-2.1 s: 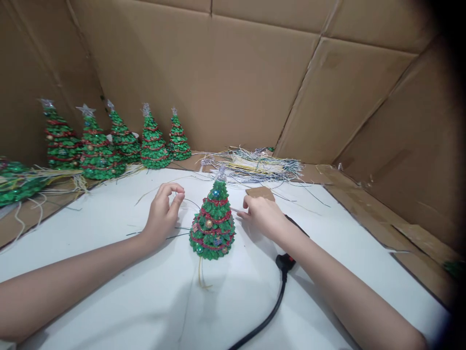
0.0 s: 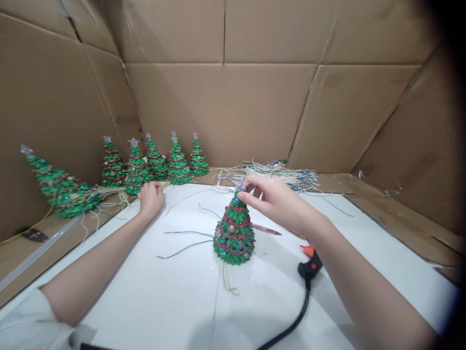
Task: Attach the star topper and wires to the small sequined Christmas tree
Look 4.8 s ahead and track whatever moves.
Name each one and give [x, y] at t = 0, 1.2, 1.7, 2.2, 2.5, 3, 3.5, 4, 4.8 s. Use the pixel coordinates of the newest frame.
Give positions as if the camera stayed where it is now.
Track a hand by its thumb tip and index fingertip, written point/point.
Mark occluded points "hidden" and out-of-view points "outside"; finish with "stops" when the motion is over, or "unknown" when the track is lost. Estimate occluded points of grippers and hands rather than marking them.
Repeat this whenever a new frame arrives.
pair of yellow and white wires: [183, 197] [196, 191] [204, 169] [302, 117] [340, 133] [318, 149] [317, 155] [314, 147] [305, 152]
left hand: [161, 187]/[161, 187] [179, 197]/[174, 195] [185, 182]/[184, 184] [258, 163]/[258, 166] [264, 181]/[249, 193] [256, 178]/[246, 191] [253, 181]/[243, 192] [254, 175]/[252, 173] [255, 177]/[255, 177]
right hand: [241, 194]/[244, 199] [254, 183]/[256, 189] [279, 170]/[279, 180] [290, 159]/[274, 159] [288, 166]/[282, 173] [272, 180]/[271, 180] [268, 176]/[270, 178] [270, 172]/[271, 179] [270, 174]/[279, 183]

